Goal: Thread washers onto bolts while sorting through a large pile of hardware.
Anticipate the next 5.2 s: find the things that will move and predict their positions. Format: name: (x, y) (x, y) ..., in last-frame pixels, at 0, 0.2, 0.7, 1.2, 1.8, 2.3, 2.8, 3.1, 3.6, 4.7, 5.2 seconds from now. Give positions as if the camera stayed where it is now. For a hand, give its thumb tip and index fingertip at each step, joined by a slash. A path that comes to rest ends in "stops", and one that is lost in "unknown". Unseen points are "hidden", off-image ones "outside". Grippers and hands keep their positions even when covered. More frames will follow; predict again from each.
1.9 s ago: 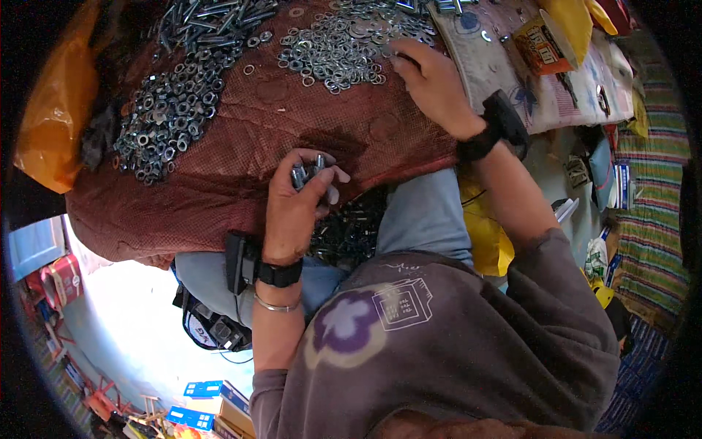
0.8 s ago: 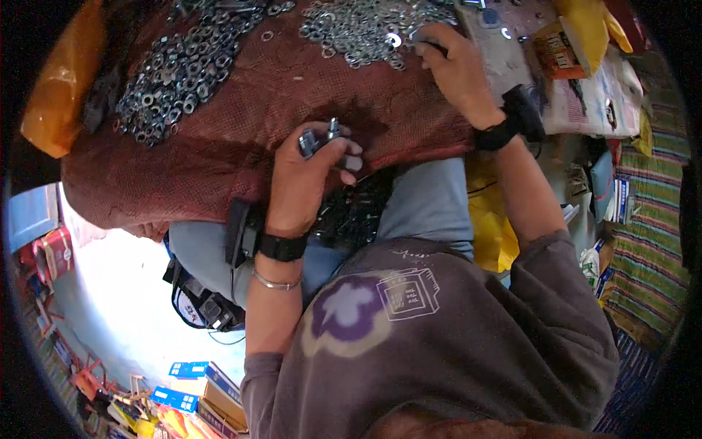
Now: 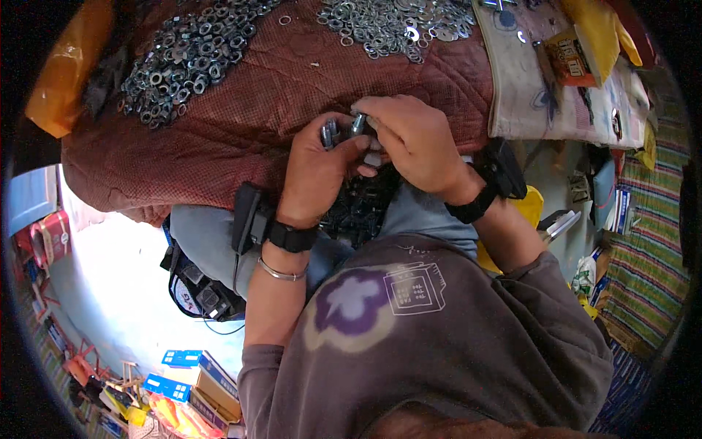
silver bolt: (358, 124) (355, 129) (353, 120) (349, 118) (346, 112) (338, 98) (330, 91) (328, 95) (339, 101) (318, 89) (314, 95)
silver bolt: (333, 133) (333, 132) (330, 128) (325, 125) (322, 121) (318, 108) (310, 104) (313, 109) (323, 113) (299, 113) (297, 112)
silver bolt: (327, 137) (326, 137) (322, 133) (318, 130) (316, 128) (313, 113) (303, 110) (307, 115) (315, 120) (293, 120) (291, 120)
flat metal washer: (361, 114) (358, 124) (353, 109) (348, 109) (348, 109) (339, 97) (330, 93) (328, 96) (340, 99) (318, 91) (315, 90)
flat metal washer: hidden hidden hidden hidden (354, 100) (346, 152) hidden hidden hidden hidden hidden
split lock washer: hidden hidden hidden hidden hidden hidden hidden hidden (347, 80) hidden (313, 86)
left hand: (365, 140)/(364, 128) (365, 141)/(364, 130) (364, 135)/(353, 124) (358, 133)/(348, 121) (357, 127)/(345, 113) (343, 111)/(335, 102) (339, 103)/(333, 95) (337, 103)/(332, 95) (349, 111)/(344, 105) (329, 102)/(321, 102) (325, 102)/(319, 100)
right hand: (368, 142)/(364, 106) (367, 161)/(360, 114) (371, 116)/(362, 107) (373, 131)/(358, 108) (367, 115)/(357, 100) (363, 105)/(353, 90) (360, 167)/(349, 148) (356, 160)/(349, 145) (358, 82)/(360, 75) (289, 26)/(295, 14) (317, 80)/(319, 68)

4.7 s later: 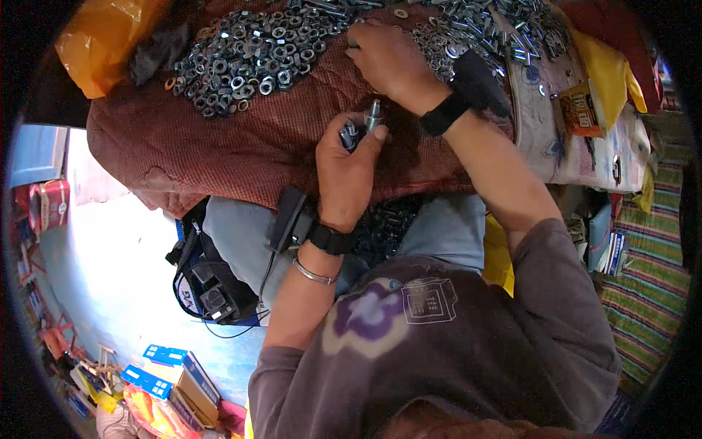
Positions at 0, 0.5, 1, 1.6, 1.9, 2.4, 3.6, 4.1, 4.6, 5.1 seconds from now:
silver bolt: (373, 115) (369, 121) (363, 112) (369, 117) (383, 131) (388, 138) (404, 202) hidden hidden hidden
silver bolt: (352, 134) (351, 133) (342, 132) (346, 133) (364, 141) (369, 146) (385, 187) (389, 169) (392, 161) (396, 163)
silver bolt: (346, 139) (344, 139) (338, 137) (341, 139) (359, 148) (364, 151) (378, 188) (381, 170) (383, 164) (388, 164)
flat metal washer: (373, 117) (370, 116) (364, 113) (369, 117) (384, 129) (390, 137) hidden hidden hidden hidden
split lock washer: hidden (371, 112) (364, 110) (370, 113) (386, 127) hidden hidden hidden hidden hidden
hex nut: hidden hidden (336, 45) (375, 98) (392, 117) (393, 132) (412, 203) hidden hidden hidden
flat metal washer: hidden hidden hidden hidden hidden hidden hidden (467, 93) (454, 113) (406, 163)
left hand: (381, 130)/(373, 128) (378, 128)/(373, 125) (371, 126)/(364, 123) (375, 129)/(367, 126) (385, 144)/(374, 133) (387, 148)/(380, 141) (395, 197)/(392, 192) (407, 179)/(410, 174) (410, 172)/(413, 158) (414, 176)/(414, 141)
right hand: (349, 50)/(356, 40) (377, 107)/(378, 97) (335, 54)/(337, 44) (382, 103)/(379, 93) (397, 117)/(398, 108) (398, 120)/(407, 123) (487, 126)/(484, 115) (469, 97)/(476, 82) (462, 118)/(458, 106) (419, 166)/(411, 154)

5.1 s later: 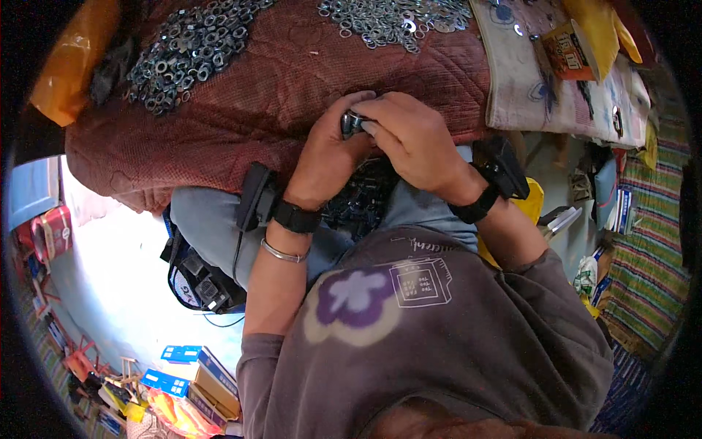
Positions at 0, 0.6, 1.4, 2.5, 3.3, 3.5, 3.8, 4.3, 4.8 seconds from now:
silver bolt: (354, 123) (367, 115) (356, 99) (364, 109) (304, 79) (300, 78) (310, 75) (327, 92) (330, 85)
silver bolt: (346, 125) (342, 124) (328, 120) (335, 120) (287, 113) (285, 112) (290, 109) (307, 113) (305, 111)
flat metal washer: (360, 120) (372, 107) (356, 103) (364, 111) (305, 84) (301, 82) (311, 81) (329, 92) (330, 88)
split lock washer: hidden hidden hidden (367, 100) (304, 80) (301, 79) (310, 77) (321, 81) (331, 84)
hex nut: hidden hidden hidden hidden (273, 6) (278, 15) (310, 38) (325, 85) (333, 75)
left hand: (375, 133)/(371, 97) (371, 126)/(366, 116) (360, 111)/(361, 106) (367, 121)/(364, 113) (316, 89)/(312, 93) (312, 89)/(310, 92) (322, 89)/(317, 92) (330, 103)/(318, 93) (330, 106)/(319, 96)
right hand: (375, 121)/(363, 110) (381, 104)/(380, 99) (423, 36)/(423, 25) (376, 104)/(372, 93) (278, 9)/outside (280, 19)/(283, 3) (317, 42)/(309, 34) (328, 80)/(331, 66) (343, 53)/(343, 48)

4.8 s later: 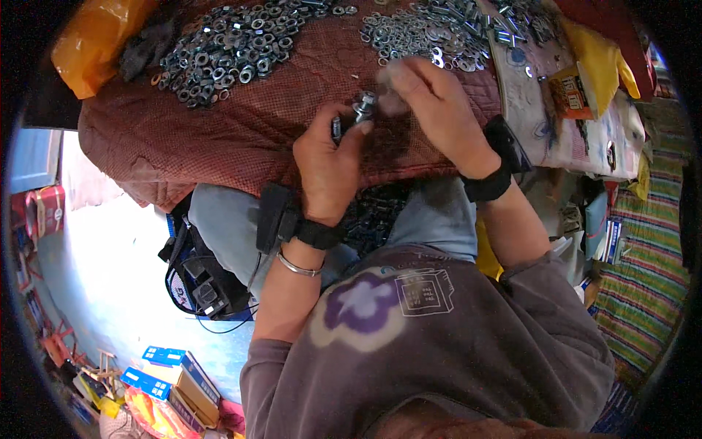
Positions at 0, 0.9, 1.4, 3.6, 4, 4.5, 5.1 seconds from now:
silver bolt: (363, 109) (385, 184) hidden hidden hidden hidden hidden
silver bolt: (337, 130) (370, 168) (362, 141) (387, 135) (386, 126) (384, 124) (384, 130)
flat metal washer: hidden hidden (433, 68) (386, 140) (386, 132) stops
split lock washer: hidden hidden hidden hidden hidden (442, 62) (389, 120)
left hand: (362, 128)/(351, 117) (380, 177)/(372, 166) (381, 143)/(387, 149) (386, 149)/(386, 146) (390, 140)/(390, 138) (389, 140)/(390, 137) (387, 143)/(383, 133)
right hand: (383, 81)/(380, 76) (452, 74)/(452, 61) (438, 71)/(442, 60) (447, 79)/(449, 71) (445, 70)/(445, 58) (447, 67)/(449, 56) (396, 118)/(394, 114)

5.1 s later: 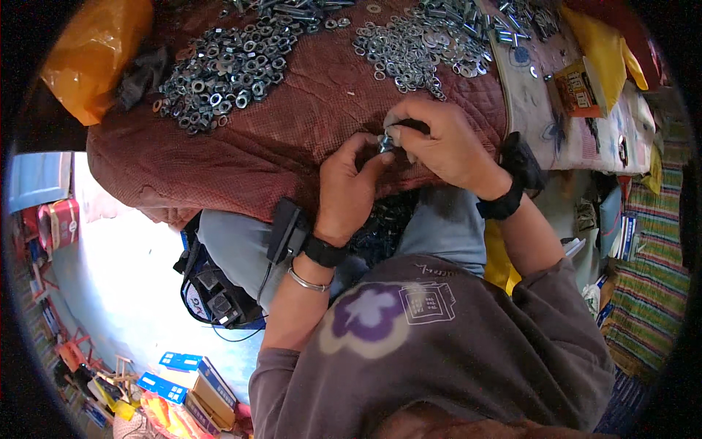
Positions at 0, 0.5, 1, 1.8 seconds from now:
silver bolt: (385, 144) (373, 134) (355, 129) (334, 116)
flat metal washer: (385, 145) (373, 137) (355, 132) (335, 121)
split lock washer: (388, 135) (374, 125) (353, 123) (334, 117)
left hand: (388, 157)/(384, 147) (372, 148)/(364, 138) (350, 142)/(342, 128) (342, 130)/(335, 129)
right hand: (395, 132)/(393, 128) (385, 114)/(378, 120) (357, 102)/(349, 115) (343, 72)/(331, 54)

